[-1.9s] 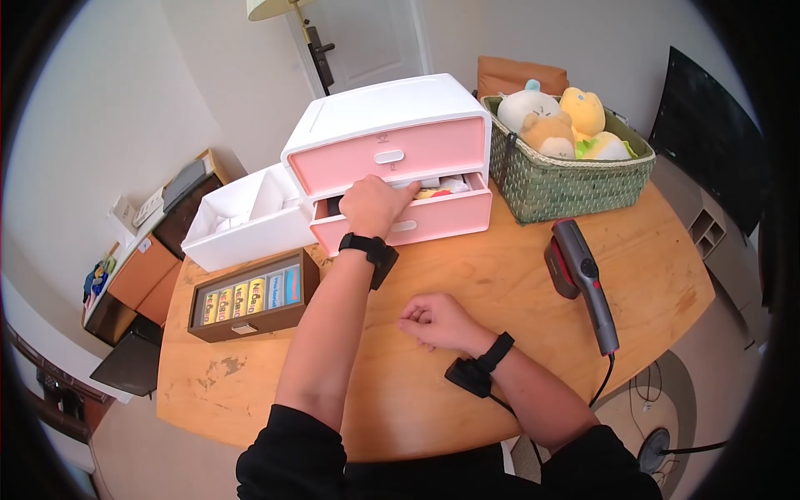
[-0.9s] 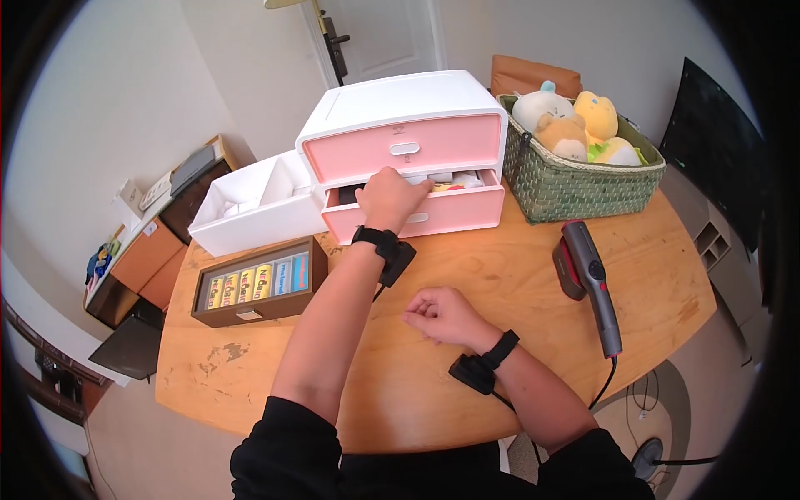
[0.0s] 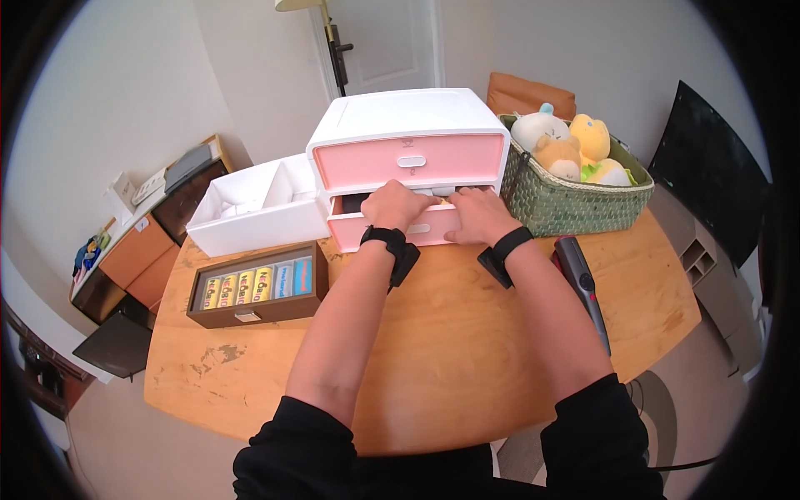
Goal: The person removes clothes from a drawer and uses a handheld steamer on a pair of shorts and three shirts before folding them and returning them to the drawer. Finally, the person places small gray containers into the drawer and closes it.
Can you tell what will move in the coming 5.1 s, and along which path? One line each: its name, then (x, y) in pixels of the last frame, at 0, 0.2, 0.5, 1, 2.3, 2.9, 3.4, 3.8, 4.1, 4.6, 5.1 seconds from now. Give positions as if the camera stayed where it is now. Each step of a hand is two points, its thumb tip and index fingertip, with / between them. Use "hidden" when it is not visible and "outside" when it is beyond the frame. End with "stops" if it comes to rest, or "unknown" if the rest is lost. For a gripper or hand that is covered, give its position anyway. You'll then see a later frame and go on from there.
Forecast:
small gray container: hidden hidden hidden hidden hidden (383, 198) (397, 265) (387, 289) stops
left hand: (439, 205)/(406, 208) (438, 206)/(406, 208) (440, 206)/(407, 208) (436, 206)/(406, 209) (429, 204)/(401, 214) (389, 197)/(363, 214) (386, 242)/(365, 261) (416, 247)/(405, 201) (432, 244)/(425, 203) (431, 241)/(422, 215) (426, 232)/(421, 214)
right hand: (452, 238)/(457, 207) (453, 234)/(459, 213) (449, 223)/(460, 202) (451, 234)/(462, 200) (446, 235)/(441, 200) (443, 227)/(441, 197) (438, 226)/(442, 197) (440, 229)/(444, 202) (449, 230)/(447, 203) (456, 238)/(449, 207) (451, 217)/(452, 203)

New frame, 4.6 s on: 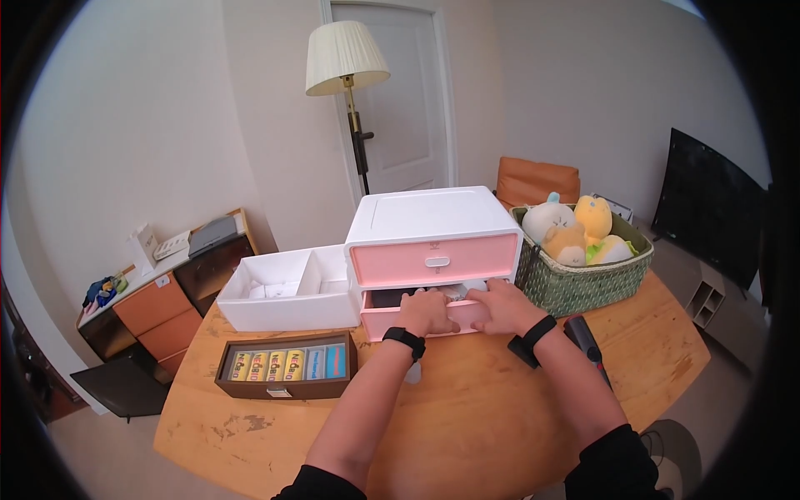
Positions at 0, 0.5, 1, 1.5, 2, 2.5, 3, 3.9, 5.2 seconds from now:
pink plastic drawer: (439, 314) (439, 313) (439, 314) (438, 311) (438, 312) (437, 312) (437, 322) (437, 334) (435, 336)
small gray container: (474, 287) (462, 292) (457, 292) (469, 285) (452, 335) (406, 371) stops
left hand: (454, 331)/(445, 308) (449, 323)/(444, 306) (454, 323)/(442, 307) (453, 323)/(441, 309) (428, 312)/(424, 302) (417, 373)/(400, 346) (417, 343)/(405, 313) (430, 359)/(430, 328) (390, 349)/(382, 321)
right hand: (476, 328)/(469, 300) (472, 310)/(473, 297) (477, 297)/(469, 296) (493, 281)/(477, 284) (471, 328)/(471, 323) (436, 340)/(443, 335) (449, 322)/(460, 318) (464, 322)/(473, 298) (441, 384)/(445, 379)

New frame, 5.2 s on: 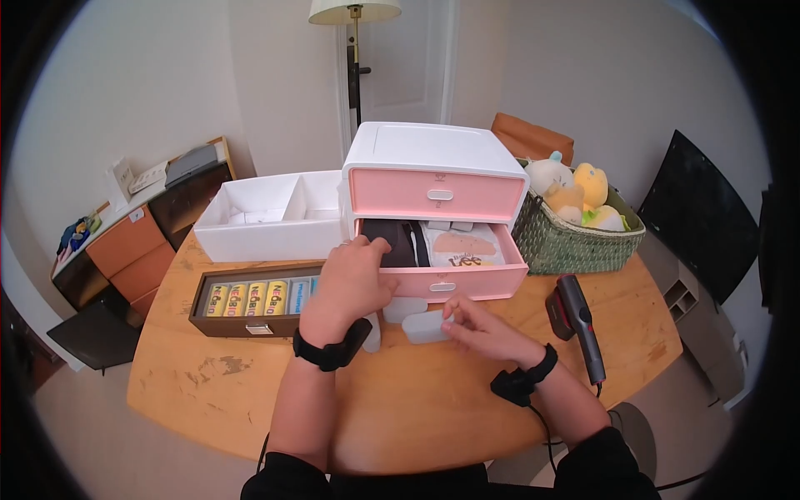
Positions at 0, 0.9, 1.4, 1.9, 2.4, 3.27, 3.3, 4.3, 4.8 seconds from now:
small gray container: hidden hidden hidden (475, 233) (484, 289) (459, 322) stops
small gray container: hidden hidden hidden hidden hidden hidden hidden (466, 231) (497, 256)
left hand: (391, 282)/(383, 250) (423, 310)/(424, 265) (421, 306)/(423, 266) (420, 305)/(421, 266) (397, 294)/(391, 259) (415, 307)/(410, 269) (414, 307)/(410, 269) (412, 305)/(407, 269) (447, 302)/(453, 260)
right hand: (443, 325)/(445, 320) (442, 253)/(454, 223) (441, 253)/(458, 229) (466, 263)/(469, 245) (495, 318)/(498, 297) (415, 249)/(424, 222) (415, 250)/(424, 221) (467, 262)/(458, 244) (513, 282)/(506, 269)

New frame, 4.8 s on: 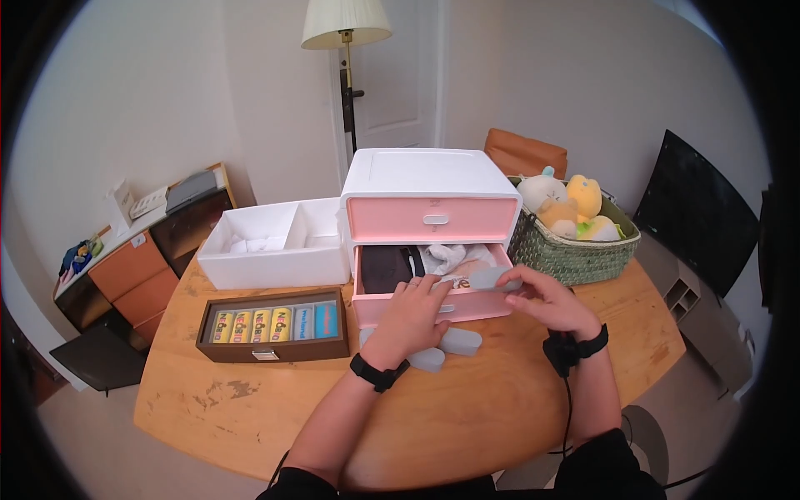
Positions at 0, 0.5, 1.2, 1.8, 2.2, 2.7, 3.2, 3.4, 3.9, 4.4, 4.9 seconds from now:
small gray container: (366, 336) hidden hidden (403, 384) hidden hidden hidden hidden hidden hidden hidden
small gray container: (426, 359) (426, 359) (425, 356) (407, 375) (416, 380) (415, 400) (403, 398) (406, 385) (411, 392) (406, 391) (426, 282)
small gray container: (460, 341) (460, 341) (455, 342) (443, 355) (425, 353) (429, 371) (433, 368) (428, 370) (430, 382) (436, 386) (445, 278)
small gray container: (491, 278) (491, 322) (479, 331) (472, 354) (449, 376) (452, 389) (466, 370) (447, 371) (448, 385) (455, 387) (465, 281)
left hand: (446, 323)/(450, 283) (465, 303)/(447, 271) (411, 347)/(418, 310) (402, 399)/(398, 339) (424, 410)/(415, 346) (417, 419)/(417, 362) (409, 417)/(407, 369) (404, 410)/(407, 358) (427, 420)/(419, 363) (420, 415)/(412, 370) (432, 307)/(424, 248)
right hand: (508, 302)/(501, 289) (508, 328)/(496, 321) (467, 365)/(476, 317) (460, 373)/(472, 341) (453, 402)/(440, 334) (460, 412)/(441, 363) (466, 393)/(460, 343) (440, 397)/(434, 347) (437, 408)/(433, 364) (438, 410)/(439, 365) (442, 314)/(439, 237)

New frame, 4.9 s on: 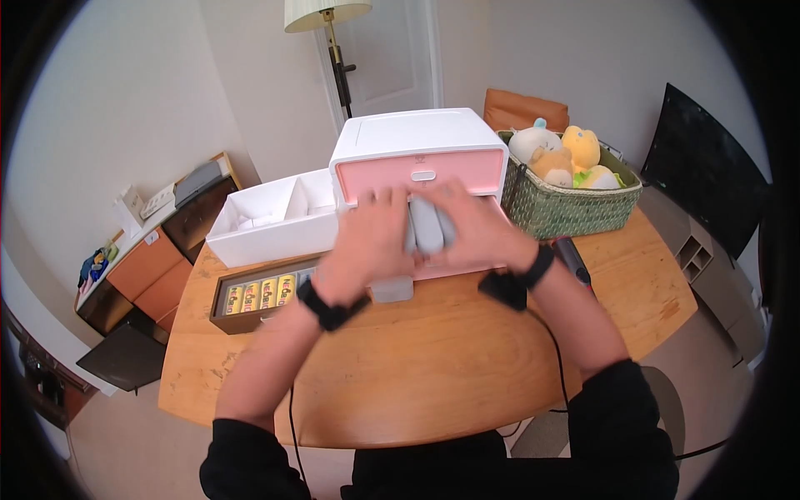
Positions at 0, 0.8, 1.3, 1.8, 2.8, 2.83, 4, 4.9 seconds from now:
pink plastic drawer: (431, 256) (431, 256) (431, 256) (431, 256) (432, 247) (432, 248) (433, 270) (420, 274)
small gray container: (392, 289) (392, 289) (404, 288) (408, 304) (457, 124) stops
small gray container: (410, 232) (397, 121) stops
small gray container: (426, 226) (415, 119) stops
small gray container: (445, 227) (431, 116) stops
light gray printed shirt: (452, 219) (452, 219) (452, 219) (452, 219) (452, 219) (452, 219) (453, 241) (457, 210)
left hand: (417, 255)/(403, 199) (392, 129)/(378, 95) (395, 324)/(390, 290) (404, 319)/(407, 290) (383, 260)/(380, 235) (384, 260)/(380, 239) (390, 289)/(384, 287) (426, 265)/(384, 215)
right hand: (424, 260)/(415, 187) (420, 128)/(432, 100) (421, 296)/(425, 273) (418, 318)/(418, 299) (456, 193)/(453, 187) (455, 207)/(453, 201) (463, 261)/(474, 224) (479, 149)/(469, 152)

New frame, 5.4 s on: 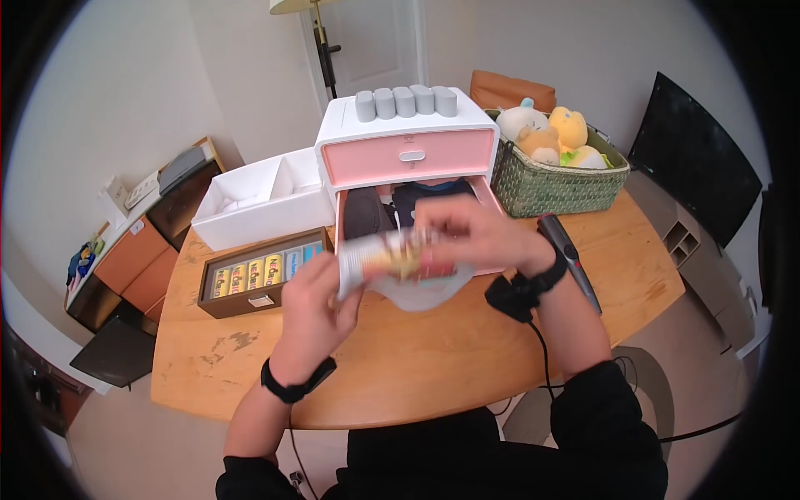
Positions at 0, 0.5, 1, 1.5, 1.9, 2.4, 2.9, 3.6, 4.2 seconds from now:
light gray printed shirt: (406, 266) (387, 347) (384, 349) (406, 368) hidden hidden hidden hidden hidden
navy shirt with teal lettering: (431, 200) (435, 217) (439, 205) (347, 285) (386, 341) stops
white burger shirt with striped sleeves: hidden hidden (449, 234) (449, 234) (434, 218) (435, 219) (384, 165) (397, 362) (395, 355)
left hand: (368, 296)/(369, 267) (350, 386)/(364, 358) (361, 386)/(368, 353) (360, 360)/(312, 318) (352, 393)/(341, 366) (394, 396)/(387, 366) (395, 393)/(370, 358) (400, 402)/(370, 364) (387, 389)/(356, 354)
right hand: (420, 262)/(431, 253) (461, 234)/(474, 212) (447, 181)/(450, 184) (383, 266)/(381, 222) (457, 230)/(477, 207) (450, 234)/(462, 200) (379, 123)/(371, 123) (442, 241)/(451, 227) (440, 243)/(451, 237)

